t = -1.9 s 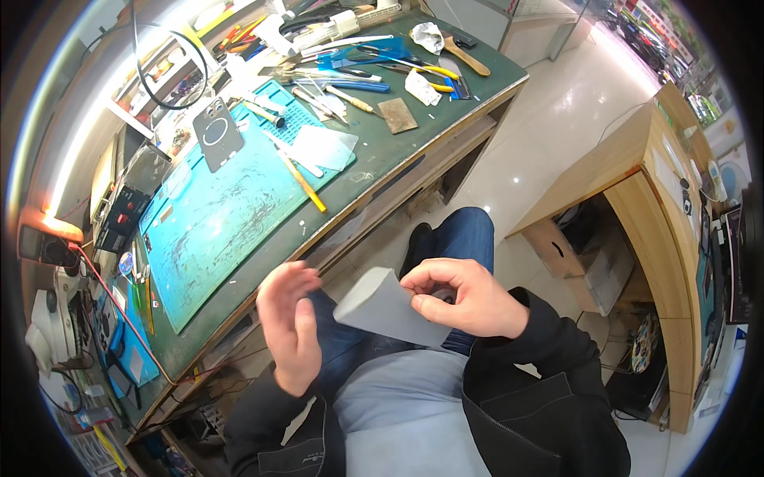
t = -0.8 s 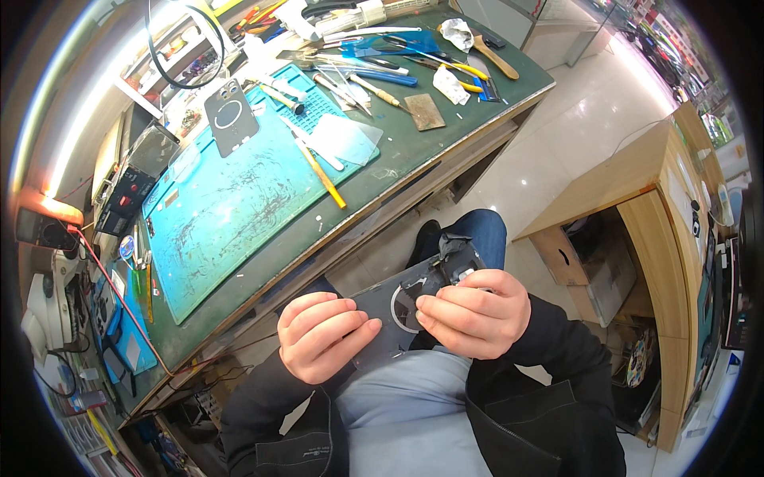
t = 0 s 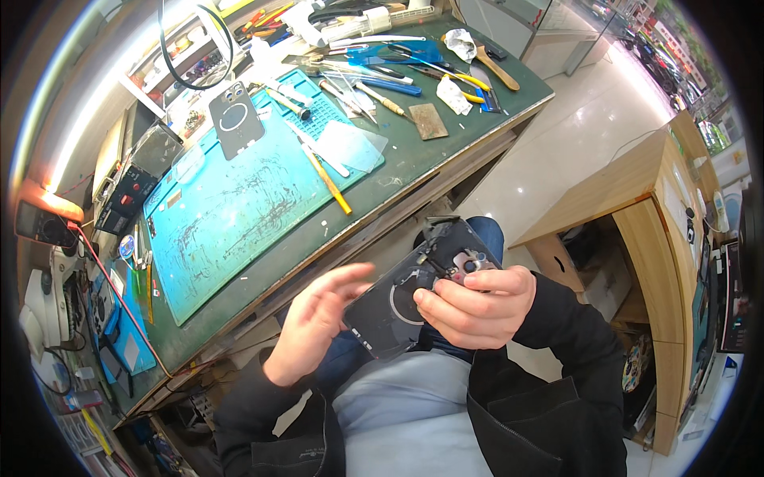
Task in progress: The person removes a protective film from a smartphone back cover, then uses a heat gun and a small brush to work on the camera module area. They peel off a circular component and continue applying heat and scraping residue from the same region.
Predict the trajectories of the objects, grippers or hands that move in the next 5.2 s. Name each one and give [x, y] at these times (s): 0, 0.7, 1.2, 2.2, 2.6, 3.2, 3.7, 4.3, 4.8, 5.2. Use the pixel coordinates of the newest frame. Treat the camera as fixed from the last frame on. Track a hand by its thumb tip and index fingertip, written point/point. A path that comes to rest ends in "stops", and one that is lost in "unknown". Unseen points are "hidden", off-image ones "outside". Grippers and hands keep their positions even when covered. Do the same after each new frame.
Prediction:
cracked grey phone back cover: [412, 292] [416, 269] [398, 257] [405, 260] [407, 261] [407, 262] [385, 259] [338, 242] [296, 285] [212, 278]
left hand: [351, 297]/[365, 263] [388, 299]/[366, 246] [374, 297]/[382, 288] [375, 284]/[366, 268] [374, 286]/[366, 275] [375, 290]/[368, 275] [372, 293]/[373, 280] [347, 285]/[343, 264] [275, 317]/[230, 229] [179, 315]/[181, 248]
right hand: [447, 306]/[436, 300] [424, 265]/[419, 256] [408, 264]/[407, 248] [397, 281]/[393, 252] [394, 283]/[392, 250] [394, 285]/[393, 247] [395, 294]/[388, 220] [365, 297]/[366, 234] [339, 310]/[296, 247] [237, 302]/[217, 255]

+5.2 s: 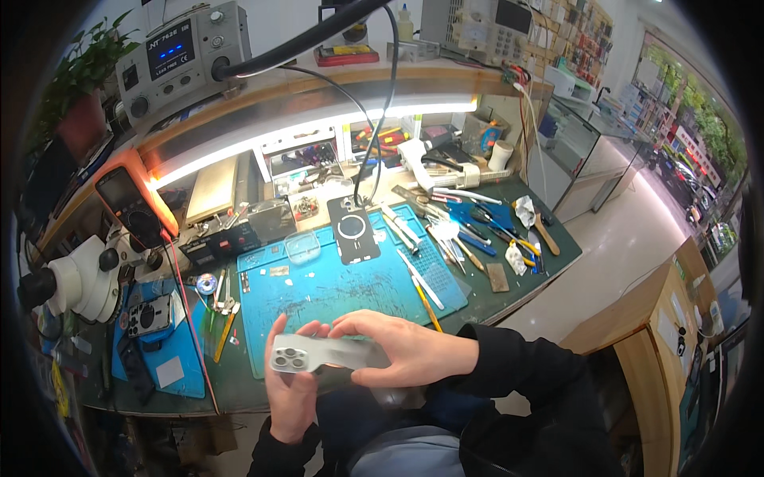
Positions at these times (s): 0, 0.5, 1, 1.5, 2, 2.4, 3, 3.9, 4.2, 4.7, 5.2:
cracked grey phone back cover: [328, 354] [283, 338] [285, 338] [297, 343] [297, 343] [295, 343] [294, 341] [288, 330] [290, 331] [290, 338] [302, 350]
small translucent squeeze bottle: [384, 187] [384, 187] [445, 212] [348, 328] [339, 331] [341, 329] [354, 322] [360, 335] [348, 320] [340, 320] [347, 336]
left hand: [305, 376]/[283, 316] [262, 354]/[244, 320] [278, 362]/[252, 322] [315, 373]/[263, 327] [319, 376]/[264, 328] [315, 377]/[262, 328] [309, 376]/[260, 328] [273, 330]/[246, 322] [269, 336]/[254, 328] [286, 341]/[258, 346] [300, 381]/[277, 380]
right hand: [354, 379]/[336, 338] [401, 197]/[406, 165] [445, 214]/[447, 193] [370, 345]/[347, 319] [361, 342]/[339, 324] [364, 338]/[342, 322] [371, 341]/[349, 307] [361, 355]/[346, 313] [357, 334]/[344, 305] [352, 332]/[335, 309] [362, 347]/[342, 333]

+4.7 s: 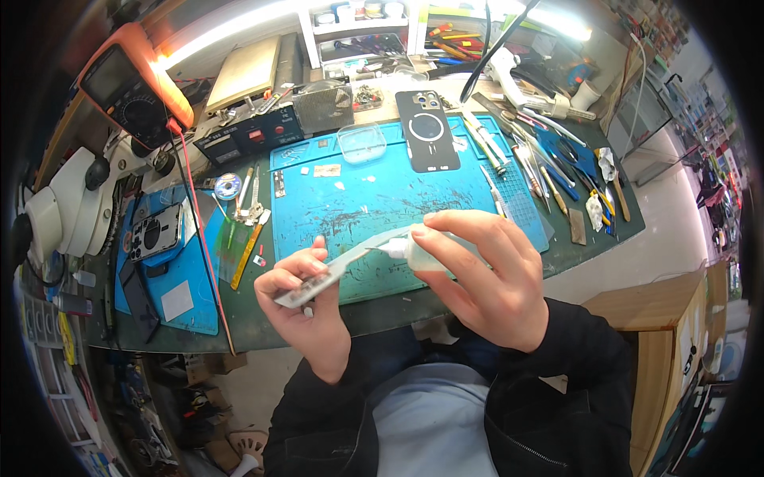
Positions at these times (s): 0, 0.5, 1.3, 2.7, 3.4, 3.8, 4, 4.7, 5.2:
cracked grey phone back cover: [340, 265] [362, 286] [359, 291] [374, 287] [367, 292] stops
small translucent squeeze bottle: [427, 252] [439, 278] [548, 159] [524, 172] stops
yellow-handled craft knife: [499, 206] [499, 206] [499, 206] [503, 220] [445, 336] [437, 329] [435, 328] [433, 324] [431, 322]
left hand: [333, 269]/[295, 274] [356, 332]/[320, 327] [365, 329]/[323, 337] [360, 329]/[376, 310] [350, 335]/[359, 316] [351, 335]/[359, 317] [352, 337]/[358, 318] stops
right hand: [432, 267]/[422, 235] [448, 292]/[431, 272] [548, 155]/[550, 129] [503, 252]/[501, 228] [433, 344]/[426, 322] [429, 345]/[426, 323] stops

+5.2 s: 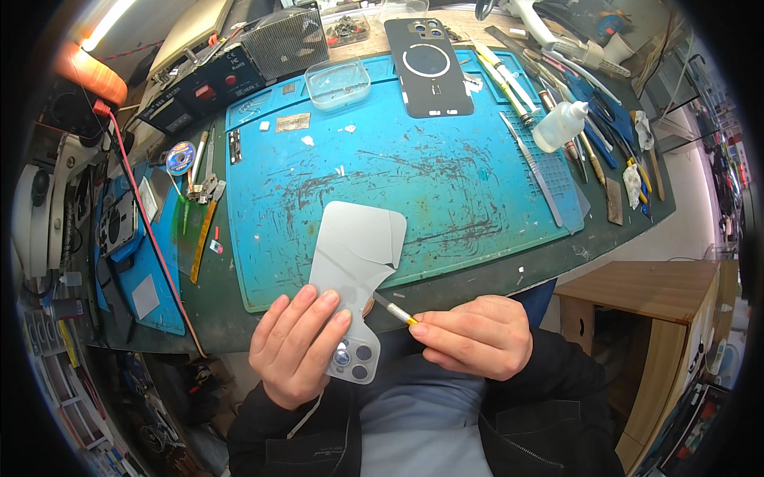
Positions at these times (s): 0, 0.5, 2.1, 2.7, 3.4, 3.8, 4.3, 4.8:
cracked grey phone back cover: [352, 280] [352, 281] [428, 261] [438, 279] [441, 311] [442, 307] [444, 301] [445, 267]
yellow-handled craft knife: [430, 332] [430, 333] [564, 243] stops
left hand: [339, 337]/[336, 313] [338, 335]/[343, 313] [407, 265]/[403, 249] [406, 276]/[403, 275] [425, 326]/[425, 328] [428, 317]/[422, 326] [428, 307]/[414, 316] [412, 261]/[396, 249]
right hand: [425, 343]/[418, 324] [424, 343]/[416, 322] [460, 264]/[455, 249] [459, 284]/[463, 267] [465, 327]/[469, 311] [469, 319]/[472, 301] [471, 307]/[477, 292] [478, 254]/[472, 235]

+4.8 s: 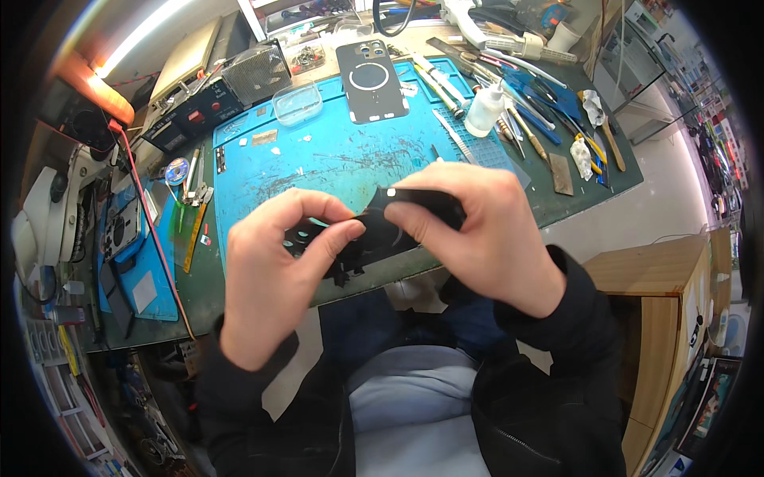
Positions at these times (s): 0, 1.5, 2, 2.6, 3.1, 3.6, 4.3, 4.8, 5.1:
cracked grey phone back cover: [376, 233] [364, 213] [352, 211] [342, 189] [344, 198] [349, 198] [331, 191] [339, 220] [337, 229]
small translucent squeeze bottle: [485, 111] [485, 111] [488, 111] [421, 204] [403, 195] [386, 181] [472, 134] [403, 191] [371, 206]
left hand: [352, 232]/[338, 223] [339, 211]/[332, 200] [320, 225]/[320, 213] [319, 217]/[326, 199] [316, 228]/[320, 206] [318, 231]/[321, 207] [311, 188]/[302, 182] [308, 221]/[327, 198] [310, 221]/[329, 202]
right hand: [399, 217]/[394, 204] [385, 203]/[389, 180] [477, 134]/[495, 92] [431, 222]/[414, 161] [440, 216]/[413, 174] [417, 220]/[401, 183] [463, 179]/[462, 107] [427, 212]/[401, 167] [414, 219]/[376, 186]

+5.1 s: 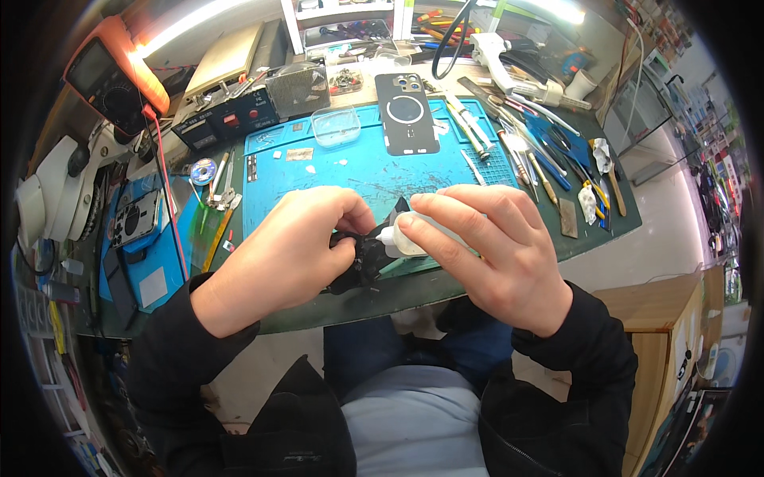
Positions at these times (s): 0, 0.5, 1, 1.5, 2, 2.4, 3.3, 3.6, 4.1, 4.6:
cracked grey phone back cover: [368, 253] [368, 252] [372, 238] [370, 220] [396, 249] [402, 247] [402, 232] [411, 224] [401, 252] [404, 257]
small translucent squeeze bottle: [413, 237] [408, 234] [519, 166] [506, 169] stops
left hand: [344, 242]/[362, 226] [344, 243]/[361, 227] [339, 234]/[356, 218] [334, 218]/[354, 200] [346, 243]/[371, 229] [381, 251]/[374, 230] [378, 229]/[370, 197] [367, 270]/[360, 256] [359, 234]/[357, 216] [385, 254]/[403, 217]
right hand: [444, 252]/[419, 220] [440, 251]/[414, 219] [506, 183]/[513, 142] [467, 231]/[486, 174] [426, 233]/[415, 190] [418, 231]/[411, 224] [429, 211]/[426, 205] [443, 204]/[439, 202] [426, 232]/[421, 227] [422, 241]/[416, 230]

